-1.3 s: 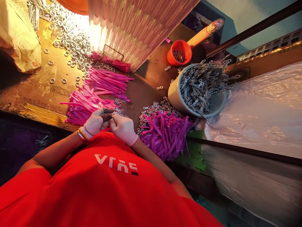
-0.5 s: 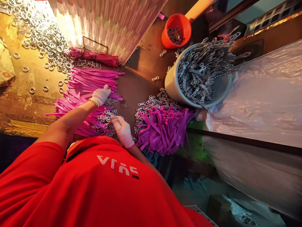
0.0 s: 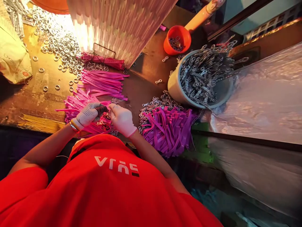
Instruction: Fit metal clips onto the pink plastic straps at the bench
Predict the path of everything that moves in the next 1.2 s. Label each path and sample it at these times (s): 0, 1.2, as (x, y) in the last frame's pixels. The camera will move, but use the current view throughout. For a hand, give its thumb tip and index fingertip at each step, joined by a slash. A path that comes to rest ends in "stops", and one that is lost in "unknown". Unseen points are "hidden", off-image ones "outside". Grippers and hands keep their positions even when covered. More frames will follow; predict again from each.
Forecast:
pink plastic strap: (105, 104) (102, 124)
metal clip: (108, 108) (105, 124)
left hand: (105, 110)/(101, 114) (102, 129)/(100, 131)
right hand: (111, 110)/(108, 108) (102, 131)/(104, 123)

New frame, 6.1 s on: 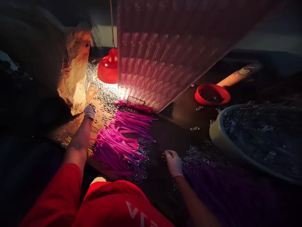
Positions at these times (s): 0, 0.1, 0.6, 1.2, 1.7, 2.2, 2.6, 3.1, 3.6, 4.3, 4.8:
handful of metal rings: (92, 107) (92, 108) (113, 122) (115, 134) (118, 149) (115, 149) (113, 148) (111, 148) (95, 152) hidden hidden
metal clip: (164, 156) (168, 158) (121, 127) (124, 129) (125, 140) (124, 147) (125, 148) hidden hidden hidden (153, 160)
pink plastic strap: hidden hidden hidden hidden hidden hidden hidden hidden hidden (141, 122) (154, 112)
left hand: (95, 102)/(94, 104) (95, 102)/(94, 103) (115, 117)/(117, 115) (119, 129)/(123, 129) (126, 144)/(124, 144) (123, 151)/(118, 152) (125, 152)/(121, 153) (119, 145)/(117, 146) (103, 145)/(104, 143) unknown
right hand: (165, 150)/(164, 151) (167, 156)/(166, 157) (120, 128)/(121, 122) (123, 129)/(126, 129) (124, 139)/(125, 137) (125, 148)/(124, 143) (127, 150)/(126, 149) (116, 168)/(115, 172) (108, 171)/(109, 172) (112, 167)/(109, 166) (155, 159)/(149, 159)

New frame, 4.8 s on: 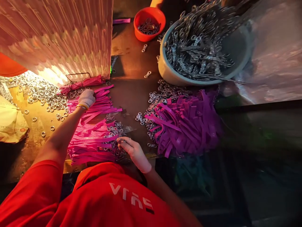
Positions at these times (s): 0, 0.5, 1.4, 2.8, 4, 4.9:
handful of metal rings: hidden hidden (83, 155) hidden (93, 160) (93, 166)
metal clip: (120, 143) (100, 139) (97, 148) (108, 156) hidden hidden
pink plastic strap: (100, 90) (105, 150) (86, 158) (100, 161) hidden hidden
metal clip: hidden hidden hidden hidden (112, 134) (103, 149)
left hand: (94, 98)/(94, 97) (94, 146)/(95, 145) (88, 143)/(91, 144) unknown
right hand: (120, 142)/(117, 143) (99, 132)/(94, 138) (99, 152)/(94, 145) (104, 161)/(111, 153) (118, 137)/(113, 131) (104, 152)/(102, 144)

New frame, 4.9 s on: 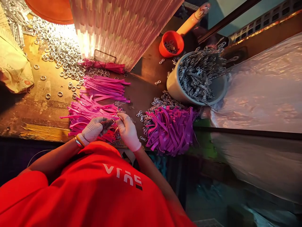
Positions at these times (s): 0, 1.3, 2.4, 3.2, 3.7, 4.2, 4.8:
metal clip: (116, 119) (129, 110) (118, 113) (115, 121) (115, 119) (113, 122) (111, 125)
pink plastic strap: hidden (119, 81) (112, 113) (112, 121) (112, 120) (110, 123) (105, 121)
left hand: (114, 122)/(110, 128) (131, 81)/(129, 82) unknown
right hand: (117, 120)/(115, 115) (130, 109)/(126, 113) (117, 114)/(116, 112) (117, 122)/(116, 121) (117, 123)/(116, 122) (112, 128)/(113, 119) (107, 128)/(115, 127)

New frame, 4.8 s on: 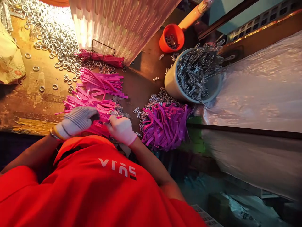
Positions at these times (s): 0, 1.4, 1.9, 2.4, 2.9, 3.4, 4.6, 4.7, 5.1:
handful of metal rings: hidden hidden (93, 129) (87, 119) (82, 111) hidden hidden hidden hidden
metal clip: hidden hidden (105, 119) (101, 119) (97, 110) (93, 101) (109, 120) (109, 118) (109, 126)
pink plastic strap: hidden hidden hidden hidden (96, 81) (88, 90) (105, 118) (105, 117) (106, 121)
right hand: (104, 124)/(112, 123) (99, 125)/(95, 124) (105, 122)/(103, 117) (100, 121)/(100, 122) (95, 86)/(96, 88) (93, 103)/(91, 105) (109, 121)/(107, 116) (108, 122)/(107, 114) (105, 130)/(111, 127)

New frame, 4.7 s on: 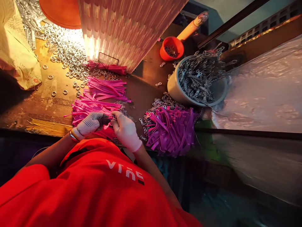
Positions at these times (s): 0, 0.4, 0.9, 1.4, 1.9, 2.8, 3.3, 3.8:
handful of metal rings: hidden hidden hidden (100, 117) (99, 127) (99, 135) (96, 132) hidden
metal clip: (113, 117) (113, 126) (118, 122) hidden hidden hidden hidden hidden
pink plastic strap: (109, 116) (109, 120) (103, 115) hidden hidden hidden hidden hidden
metal clip: (141, 121) (141, 121) (141, 121) (139, 120) (111, 120) (113, 120) (114, 120) (119, 115)
right hand: (111, 121)/(110, 113) (109, 129)/(114, 127) (116, 123)/(122, 123) (140, 121)/(140, 119) (114, 122)/(109, 117) (105, 133)/(99, 128) (115, 122)/(115, 116) (118, 118)/(118, 114)

